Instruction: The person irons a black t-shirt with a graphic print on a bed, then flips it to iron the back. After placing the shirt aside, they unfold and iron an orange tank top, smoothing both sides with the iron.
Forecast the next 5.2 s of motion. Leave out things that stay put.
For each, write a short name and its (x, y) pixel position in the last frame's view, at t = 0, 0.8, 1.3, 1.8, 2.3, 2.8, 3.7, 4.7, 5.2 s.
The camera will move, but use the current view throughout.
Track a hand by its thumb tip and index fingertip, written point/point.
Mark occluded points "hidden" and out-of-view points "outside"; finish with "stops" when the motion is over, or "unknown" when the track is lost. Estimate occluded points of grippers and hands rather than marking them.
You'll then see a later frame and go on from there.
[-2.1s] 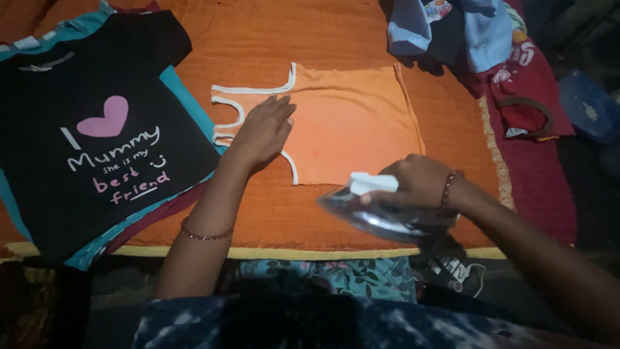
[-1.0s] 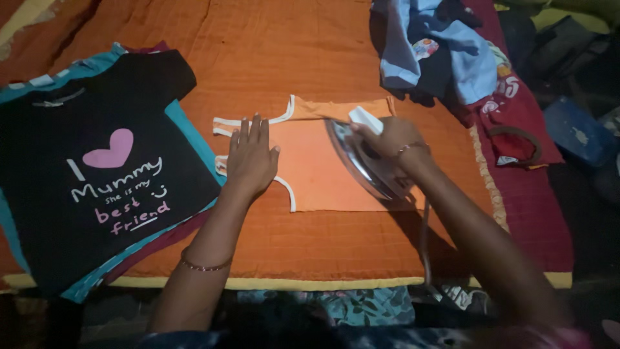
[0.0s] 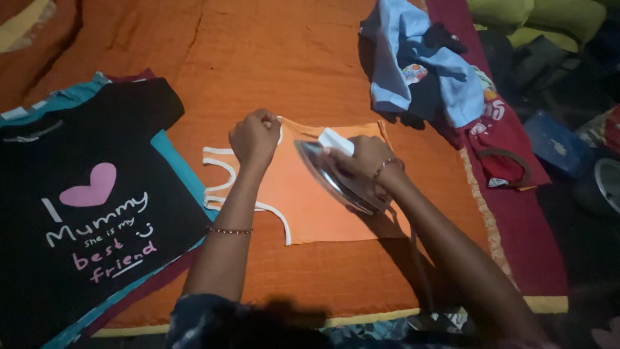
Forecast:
white and chrome clothes iron: (342, 174) (329, 163) (321, 157) (322, 171) (319, 162) (324, 175) (366, 173) (385, 182) (380, 156)
orange tank top with white trim: (306, 184) (307, 185) (303, 186) (301, 187) (302, 188) (303, 188) (316, 181) (320, 181) (325, 179)
left hand: (273, 121)/(272, 123) (272, 115)/(266, 120) (271, 142)/(267, 145) (266, 143)/(262, 147) (267, 144)/(261, 144) (267, 145)/(261, 146) (289, 131)/(276, 126) (280, 122)/(278, 124) (341, 160)/(332, 132)
right hand: (324, 152)/(346, 156) (307, 140)/(332, 149) (301, 125)/(325, 140) (303, 143)/(326, 152) (296, 132)/(320, 145) (303, 146)/(328, 156) (350, 143)/(375, 157) (372, 148)/(396, 162) (367, 120)/(392, 122)

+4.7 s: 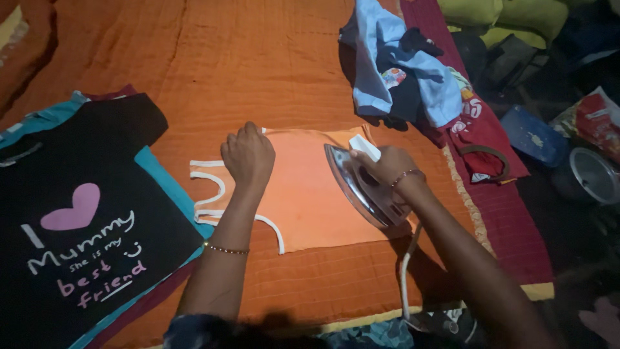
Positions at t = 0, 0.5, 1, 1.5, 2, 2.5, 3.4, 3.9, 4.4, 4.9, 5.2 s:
white and chrome clothes iron: (366, 186) (360, 161) (407, 193) (396, 161) (424, 206) (429, 175) (471, 182) stops
orange tank top with white trim: (302, 190) (307, 187) (307, 187) (307, 187) (307, 187) (307, 187) (315, 193) (313, 191) (323, 183) stops
left hand: (258, 133)/(256, 136) (322, 167)/(311, 140) (323, 167)/(312, 139) (322, 167)/(311, 140) (350, 184)/(337, 152) (368, 209)/(362, 176) (275, 137)/(272, 130) (267, 135)/(267, 134) (298, 140)/(298, 128) (364, 203)/(362, 171) (365, 203)/(362, 172)
right hand: (351, 154)/(375, 165) (344, 126)/(369, 126) (396, 161)/(413, 172) (388, 125)/(409, 127) (413, 172)/(431, 183) (422, 143)/(446, 157) (374, 122)/(379, 120) (386, 124)/(388, 130) (392, 137)/(400, 126) (392, 221)/(415, 200) (411, 213)/(423, 213)

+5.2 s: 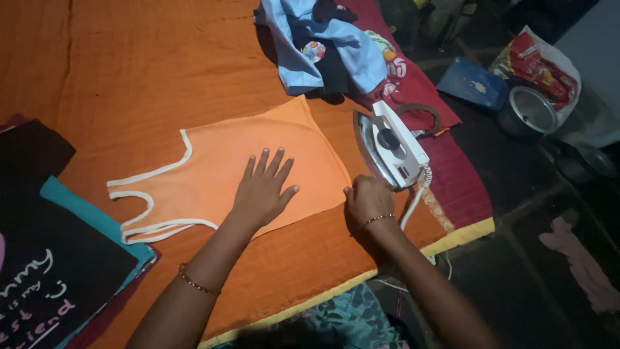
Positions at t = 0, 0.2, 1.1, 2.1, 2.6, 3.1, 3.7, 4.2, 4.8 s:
white and chrome clothes iron: (390, 145) (390, 145) (382, 148) (300, 151) (301, 157) (290, 155) (278, 160) (279, 155) (238, 168)
orange tank top with white trim: (242, 174) (242, 174) (242, 175) (242, 183) (241, 185) stops
left hand: (297, 188)/(289, 158) (297, 188)/(289, 158) (296, 188)/(289, 158) (179, 143)/(175, 149) (179, 143)/(169, 146) (176, 143)/(166, 141) (180, 140)/(174, 146) (178, 138)/(175, 145) (174, 141)/(173, 146)
right hand: (345, 188)/(357, 186) (347, 183)/(355, 180) (375, 123)/(397, 122) (278, 122)/(302, 119) (280, 134)/(303, 129) (267, 133)/(290, 126) (255, 137)/(275, 130) (254, 126)/(280, 133) (209, 142)/(238, 138)

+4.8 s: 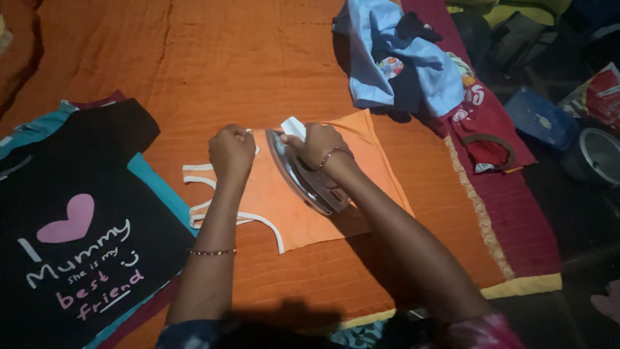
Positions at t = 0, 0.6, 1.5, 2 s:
white and chrome clothes iron: (306, 169) (380, 157) (387, 157) (422, 205)
left hand: (248, 133)/(245, 138) (248, 132)/(244, 138) (337, 183)/(329, 152) (335, 182)/(328, 151)
right hand: (282, 139)/(306, 140) (369, 121)/(391, 127) (374, 118)/(395, 127) (410, 170)/(431, 178)

